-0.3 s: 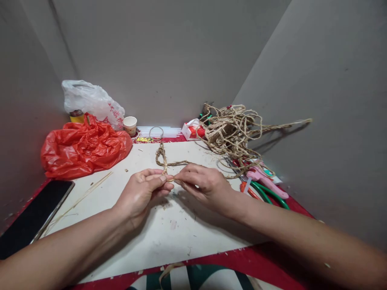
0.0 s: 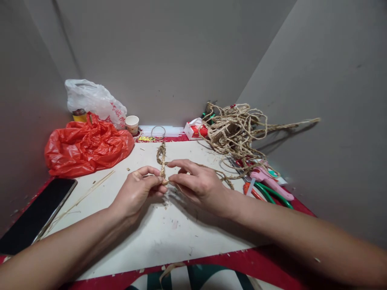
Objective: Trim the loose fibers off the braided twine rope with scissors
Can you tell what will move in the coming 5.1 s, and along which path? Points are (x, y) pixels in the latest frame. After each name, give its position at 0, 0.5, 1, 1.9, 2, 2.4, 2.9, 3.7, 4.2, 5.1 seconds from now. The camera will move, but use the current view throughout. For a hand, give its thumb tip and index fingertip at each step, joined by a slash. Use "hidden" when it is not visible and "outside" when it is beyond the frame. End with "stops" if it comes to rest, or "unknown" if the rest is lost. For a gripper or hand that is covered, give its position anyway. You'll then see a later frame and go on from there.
left hand: (164, 178)/(160, 176) (152, 169)/(156, 168) (147, 167)/(154, 165) (151, 175)/(161, 170) (151, 174)/(161, 170) (152, 169)/(159, 166) (158, 168)/(156, 170) (156, 169)/(153, 169) (156, 170)/(154, 170) (157, 167)/(155, 165)
right hand: (175, 184)/(171, 185) (160, 168)/(158, 171) (154, 159)/(157, 162) (159, 166)/(161, 168) (159, 167)/(161, 171) (160, 167)/(160, 172) (160, 171)/(159, 173) (159, 172)/(158, 172) (159, 170)/(162, 168) (164, 167)/(159, 167)

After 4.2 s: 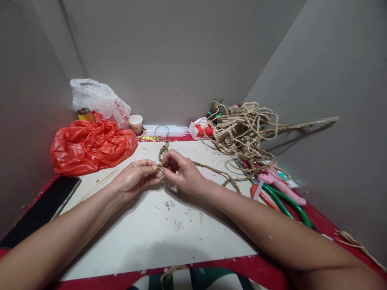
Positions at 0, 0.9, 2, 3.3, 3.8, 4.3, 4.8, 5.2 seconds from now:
braided twine rope with looped end: (163, 158) (163, 157) (161, 160) (163, 159) (163, 161) (162, 162) (162, 162) (172, 165)
left hand: (160, 169)/(157, 169) (160, 167)/(158, 164) (162, 172)/(163, 174) (163, 170)/(162, 170) (165, 171)/(163, 171) (162, 173)/(165, 174) (164, 172)/(162, 174) (166, 185)/(166, 184)
right hand: (162, 170)/(166, 168) (167, 167)/(163, 167) (160, 171)/(163, 172) (159, 168)/(164, 169) (161, 169)/(164, 170) (163, 170)/(164, 171) (163, 170)/(165, 170) (172, 187)/(178, 189)

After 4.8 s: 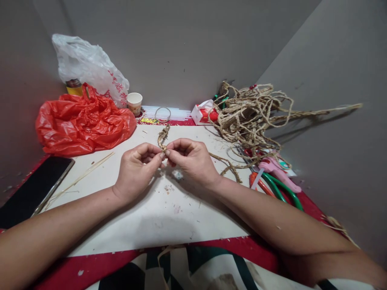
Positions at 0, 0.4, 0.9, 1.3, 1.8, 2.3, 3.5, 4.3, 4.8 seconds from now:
braided twine rope with looped end: (163, 144) (174, 148) (181, 147) (182, 147) (181, 147) (181, 147) (178, 148) (184, 144) (183, 139)
left hand: (165, 155)/(163, 157) (166, 169)/(166, 168) (177, 165)/(174, 169) (186, 178)/(175, 169) (178, 168)/(172, 166) (178, 164)/(172, 166) (177, 167)/(170, 169) (168, 121)/(163, 122) (163, 115)/(158, 116)
right hand: (165, 153)/(167, 153) (173, 171)/(179, 173) (178, 179)/(181, 181) (176, 185)/(181, 187) (177, 176)/(179, 187) (170, 177)/(173, 189) (171, 175)/(170, 187) (178, 162)/(171, 160) (176, 159)/(169, 157)

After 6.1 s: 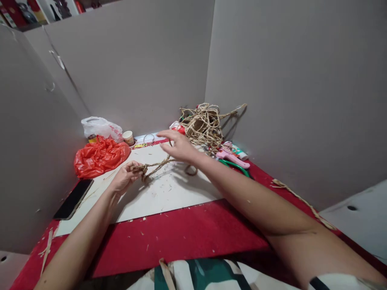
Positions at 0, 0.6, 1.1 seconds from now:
braided twine rope with looped end: (158, 165) (149, 174) (154, 174)
left hand: (143, 174)/(137, 169) (146, 181)/(145, 178) (147, 180)/(149, 174)
right hand: (163, 146)/(155, 138) (151, 176)/(149, 178) (154, 173)/(154, 176)

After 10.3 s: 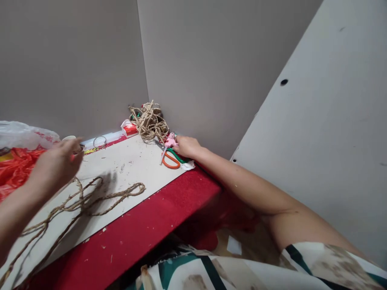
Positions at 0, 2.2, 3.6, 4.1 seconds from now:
pink hot glue gun: (172, 141) (181, 134) (199, 146) (193, 156)
left hand: (84, 153)/(82, 140) (117, 179)/(118, 180) (166, 138)/(164, 139) (168, 142)/(167, 138)
right hand: (171, 148)/(175, 144) (183, 146)/(182, 137) (204, 160)/(202, 147) (206, 163)/(198, 152)

